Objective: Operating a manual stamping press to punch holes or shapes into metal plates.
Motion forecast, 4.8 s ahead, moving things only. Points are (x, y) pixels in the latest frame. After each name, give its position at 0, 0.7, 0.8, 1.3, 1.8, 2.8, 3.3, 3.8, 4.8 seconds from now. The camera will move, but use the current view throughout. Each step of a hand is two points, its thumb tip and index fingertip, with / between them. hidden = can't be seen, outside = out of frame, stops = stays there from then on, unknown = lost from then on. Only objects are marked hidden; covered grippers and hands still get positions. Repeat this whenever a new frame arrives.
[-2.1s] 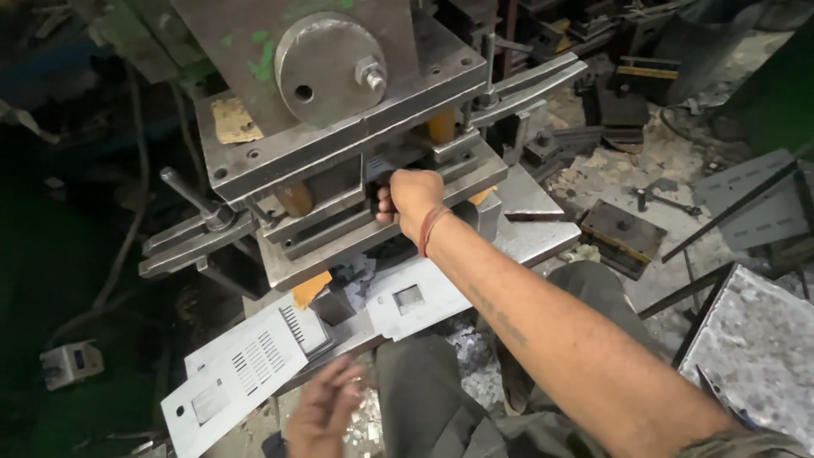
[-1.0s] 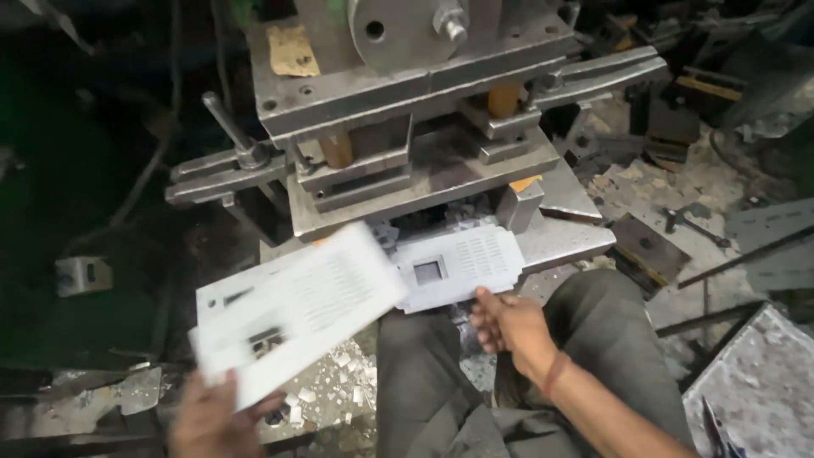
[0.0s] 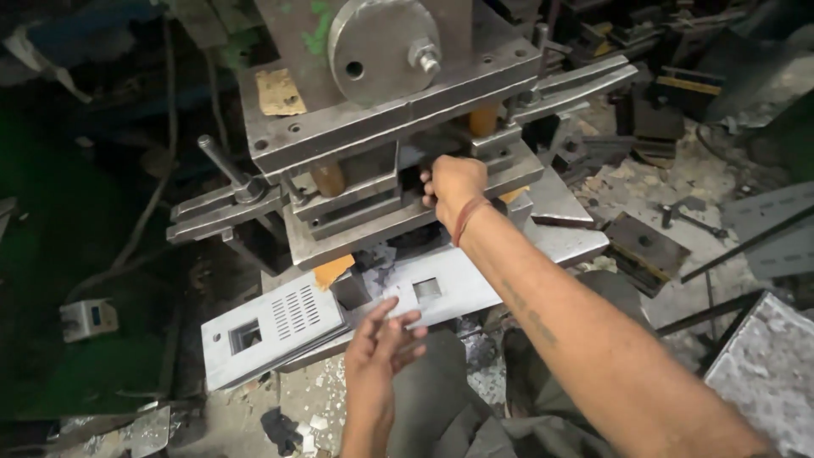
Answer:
slotted metal plate: (426, 153) (409, 157) (415, 158) (419, 156) (449, 282) (446, 284) (446, 284) (446, 284) hidden
slotted metal plate: (272, 327) (272, 327) (272, 327) (219, 341) (289, 356) (431, 186) (413, 152) (414, 156) (445, 286)
slotted metal plate: hidden hidden hidden (253, 332) (253, 332) (253, 332) (253, 332) (253, 332) (330, 315)
left hand: (391, 323)/(394, 300) (229, 351)/(178, 347) (236, 349)/(192, 357) (172, 365)/(155, 369) (234, 418)/(227, 396) (379, 235)/(384, 222) (395, 344)/(399, 321) (258, 346)/(260, 338) (271, 360)/(253, 354)
right hand: (442, 172)/(430, 168) (430, 174)/(419, 170) (432, 175)/(418, 175) (440, 168)/(424, 166) (478, 311)/(475, 330) (451, 192)/(444, 194) (431, 167)/(417, 167) (425, 173)/(409, 170) (462, 324)/(465, 339)

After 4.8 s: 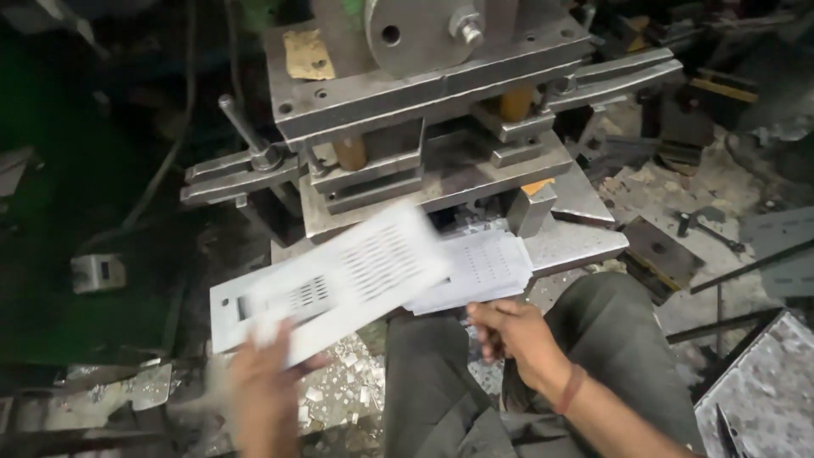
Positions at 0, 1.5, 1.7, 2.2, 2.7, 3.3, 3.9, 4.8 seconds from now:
slotted metal plate: (354, 282) (457, 118) (439, 129) (449, 130) (477, 269) stops
slotted metal plate: (242, 308) (242, 308) (276, 290) (208, 319) (387, 276) (458, 178) (448, 124) (436, 129)
slotted metal plate: hidden hidden hidden (276, 299) (276, 299) (276, 299) (276, 299) (245, 296)
left hand: (282, 326)/(263, 319) (229, 318)/(218, 302) (239, 307)/(215, 328) (128, 352)/(139, 343) (322, 311)/(330, 299) (400, 210)/(398, 192) (401, 321)/(405, 299) (201, 312)/(164, 329)
right hand: (474, 307)/(475, 322) (456, 149)/(441, 148) (459, 148)/(444, 146) (460, 150)/(446, 146) (477, 300)/(473, 311) (488, 201)/(488, 206) (459, 146)/(444, 145) (455, 144)/(438, 136)

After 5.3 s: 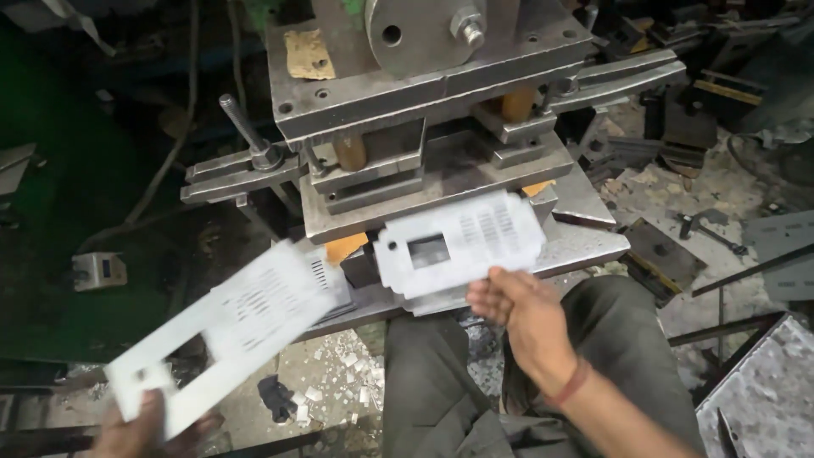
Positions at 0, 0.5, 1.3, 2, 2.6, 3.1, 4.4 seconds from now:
slotted metal plate: (460, 246) (459, 275) (459, 275) (459, 275) (459, 275) hidden hidden
slotted metal plate: (223, 337) (459, 204) (446, 129) (443, 135) (454, 143) (493, 272) (493, 272)
slotted metal plate: (331, 280) (331, 280) (331, 280) (331, 280) (217, 317) (396, 280) (450, 134)
left hand: (154, 393)/(161, 378) (392, 228)/(394, 223) (388, 270)/(393, 251) (233, 304)/(206, 294) (146, 340)/(146, 335) (327, 315)/(331, 295) (254, 312)/(249, 298)
right hand: (495, 269)/(485, 278) (486, 239)/(482, 253) (461, 152)/(447, 143) (457, 154)/(444, 148) (460, 165)/(447, 162) (477, 311)/(469, 314) (456, 156)/(439, 153)

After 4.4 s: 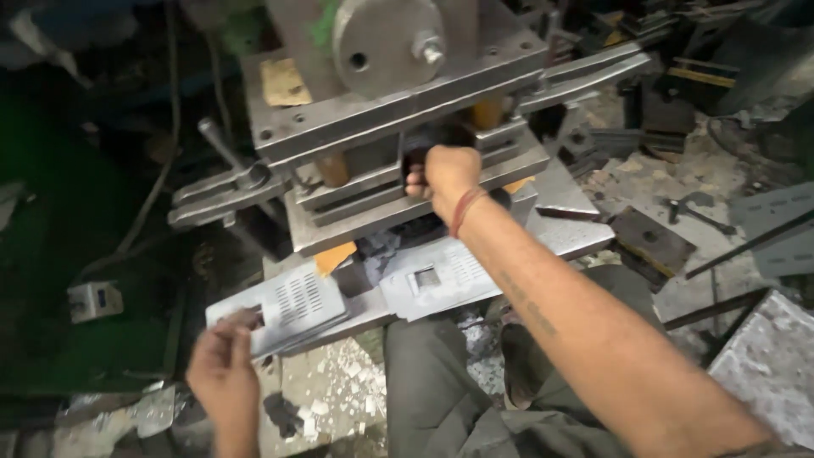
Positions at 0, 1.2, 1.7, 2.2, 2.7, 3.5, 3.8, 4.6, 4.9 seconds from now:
slotted metal plate: (426, 140) (448, 277) (448, 277) (448, 277) (448, 277) (448, 277) hidden hidden hidden
slotted metal plate: (277, 309) (412, 264) (430, 209) (420, 136) (424, 135) (421, 191) (448, 276) stops
slotted metal plate: hidden (273, 317) (273, 317) (273, 317) (273, 317) (221, 340) (271, 334) (425, 196) (422, 170)
left hand: (247, 333)/(241, 319) (354, 303)/(358, 289) (373, 231)/(386, 230) (380, 295)/(391, 275) (284, 341)/(283, 324) (157, 366)/(143, 370) (202, 394)/(199, 387) (364, 216)/(368, 216) (358, 222)/(372, 217)
right hand: (434, 160)/(417, 159) (463, 299)/(453, 300) (473, 231)/(473, 237) (440, 154)/(427, 146) (438, 158)/(423, 155) (455, 196)/(446, 209) (493, 297)/(489, 321) (458, 224)/(453, 228) (454, 176)/(444, 175)

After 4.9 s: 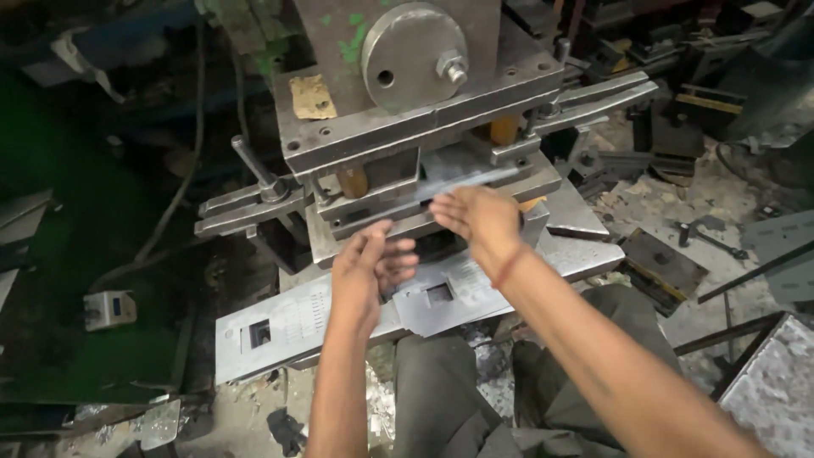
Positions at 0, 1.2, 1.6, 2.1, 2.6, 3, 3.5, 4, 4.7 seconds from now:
slotted metal plate: (439, 186) (438, 161) (435, 168) (462, 274) (454, 301) stops
slotted metal plate: (282, 326) (282, 326) (292, 322) (226, 349) (436, 252) (452, 224) (438, 153) (436, 156) (424, 198)
slotted metal plate: hidden hidden hidden (285, 323) (285, 323) (285, 323) (285, 323) (285, 323) (222, 347)
left hand: (376, 233)/(389, 229) (293, 356)/(293, 341) (239, 343)/(223, 340) (165, 373)/(154, 380) (374, 283)/(377, 271) (382, 233)/(385, 237) (398, 302)/(402, 280) (317, 350)/(317, 338) (165, 364)/(147, 368)
right hand: (468, 194)/(457, 193) (453, 179)/(436, 175) (458, 170)/(446, 173) (500, 295)/(491, 302) (480, 292)/(465, 287) (489, 233)/(487, 244) (454, 170)/(443, 166) (450, 177)/(436, 175) (457, 199)/(444, 205)

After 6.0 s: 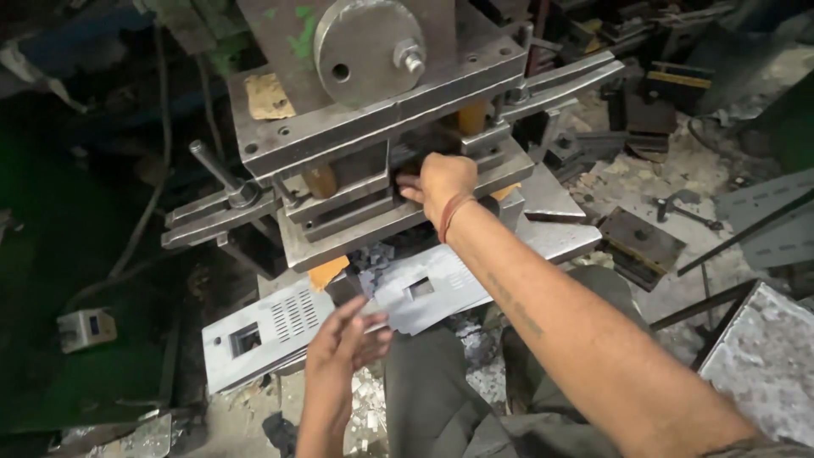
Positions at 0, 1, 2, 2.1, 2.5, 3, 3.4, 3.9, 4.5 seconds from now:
slotted metal plate: (410, 153) (413, 162) (445, 284) (445, 284) (445, 284) (445, 284) (445, 284) hidden hidden
slotted metal plate: (270, 331) (215, 355) (424, 180) (417, 160) (417, 152) (415, 157) (395, 193) (448, 284) (448, 284)
slotted metal plate: hidden (274, 329) (274, 329) (274, 329) (274, 329) (274, 329) (266, 334) (306, 335) (424, 169)
left hand: (355, 321)/(364, 298) (158, 386)/(147, 387) (357, 235)/(369, 229) (361, 262)/(368, 248) (268, 361)/(270, 338) (219, 356)/(204, 366) (225, 351)/(204, 377) (247, 390)/(233, 376) (357, 245)/(368, 235)
right hand: (433, 169)/(419, 161) (429, 169)/(416, 172) (449, 181)/(438, 184) (441, 168)/(433, 172) (430, 169)/(417, 169) (429, 169)/(414, 171) (433, 186)/(426, 190) (450, 348)/(444, 348) (442, 181)/(433, 178)

